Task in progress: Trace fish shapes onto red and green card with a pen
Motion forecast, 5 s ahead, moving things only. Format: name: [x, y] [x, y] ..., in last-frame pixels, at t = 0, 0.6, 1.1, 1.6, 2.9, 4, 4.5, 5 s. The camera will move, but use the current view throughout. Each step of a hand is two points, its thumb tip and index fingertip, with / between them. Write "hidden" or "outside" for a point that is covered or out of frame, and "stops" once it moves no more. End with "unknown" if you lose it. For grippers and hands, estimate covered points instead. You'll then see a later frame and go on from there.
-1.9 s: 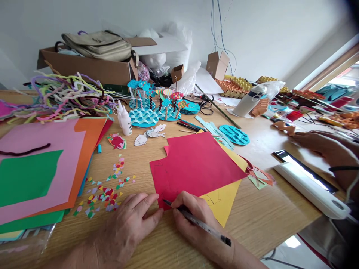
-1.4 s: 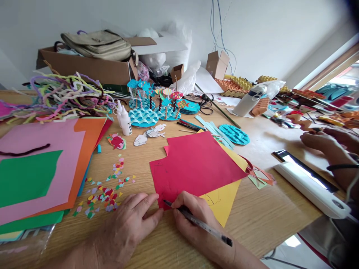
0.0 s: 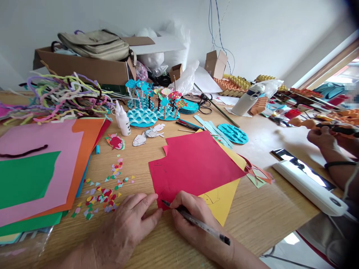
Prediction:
clear pen with black grip: [196, 220] [197, 221] [196, 220] [198, 220] [195, 223] [241, 222] [263, 211] [257, 181]
left hand: [151, 212]/[163, 210] [150, 213]/[162, 208] [150, 214]/[163, 209] [150, 213]/[163, 208] [150, 211]/[163, 208] [135, 211]/[161, 209] [142, 183]/[156, 178] [152, 166]/[156, 159]
right hand: [178, 211]/[175, 215] [179, 212]/[175, 214] [179, 211]/[174, 214] [179, 211]/[176, 213] [177, 213]/[171, 216] [215, 201]/[206, 199] [245, 191]/[240, 184] [246, 175]/[244, 168]

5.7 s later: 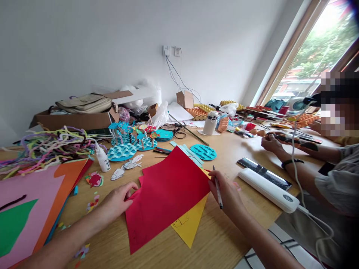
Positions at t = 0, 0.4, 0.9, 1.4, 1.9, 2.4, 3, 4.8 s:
clear pen with black grip: [217, 188] [252, 190] [224, 169] [213, 166] [209, 170] [218, 171] [197, 181] [175, 214]
red card with yellow card beneath: [167, 192] [200, 205] [187, 196] [183, 200] [184, 198] [188, 194] [187, 187] [187, 187]
small green card: [11, 227] [11, 227] [11, 227] [11, 227] [11, 227] [11, 227] [11, 227] [34, 222]
left hand: [132, 200]/[138, 193] [167, 246]/[177, 229] [156, 227]/[166, 220] [153, 232]/[169, 223] [156, 235]/[172, 221] [158, 222]/[170, 210] [125, 202]/[127, 206] [33, 201]/[55, 191]
right hand: [212, 180]/[209, 178] [237, 181]/[240, 177] [218, 166]/[216, 163] [208, 166]/[207, 164] [206, 171]/[205, 166] [212, 168]/[211, 165] [188, 172]/[186, 167] [153, 211]/[152, 209]

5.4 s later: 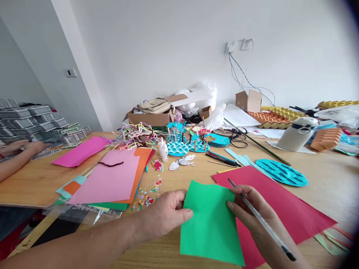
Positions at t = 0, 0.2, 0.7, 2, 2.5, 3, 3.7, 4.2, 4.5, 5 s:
clear pen with black grip: [261, 220] [262, 227] [253, 225] [251, 226] [251, 226] [254, 227] [256, 223] [252, 214] [244, 207] [230, 206]
small green card: [211, 223] [218, 235] [220, 241] [215, 236] [216, 236] [217, 236] [220, 232] [219, 229] [209, 225] [200, 226]
stack of pink, orange and cream sheets: [112, 177] [112, 177] [112, 177] [114, 167] [108, 174] [108, 175] [111, 160] [112, 169] [112, 174] [112, 174]
right hand: [228, 200]/[232, 194] [230, 206]/[233, 200] [230, 212]/[230, 208] [225, 211]/[228, 211] [225, 212]/[228, 212] [226, 212]/[229, 211] [230, 210]/[233, 209] [227, 202]/[230, 199] [221, 196]/[225, 193] [215, 203]/[216, 195]

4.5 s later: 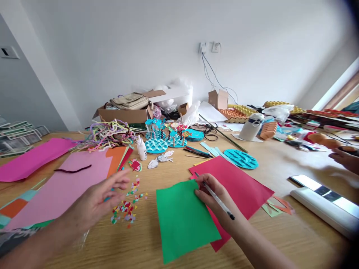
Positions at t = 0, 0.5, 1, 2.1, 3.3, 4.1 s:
clear pen with black grip: [214, 196] [203, 196] [222, 199] [216, 208] [206, 185] [201, 185]
small green card: [185, 218] [177, 221] [180, 207] [173, 224] stops
left hand: [123, 195]/[129, 171] [161, 204]/[169, 191] [169, 222]/[173, 232] [165, 237]/[169, 242] [168, 187]/[170, 192] unknown
right hand: [195, 189]/[199, 185] [191, 195]/[192, 187] [203, 201]/[205, 192] [207, 208]/[203, 194] [193, 176]/[189, 172] [190, 174]/[187, 176]

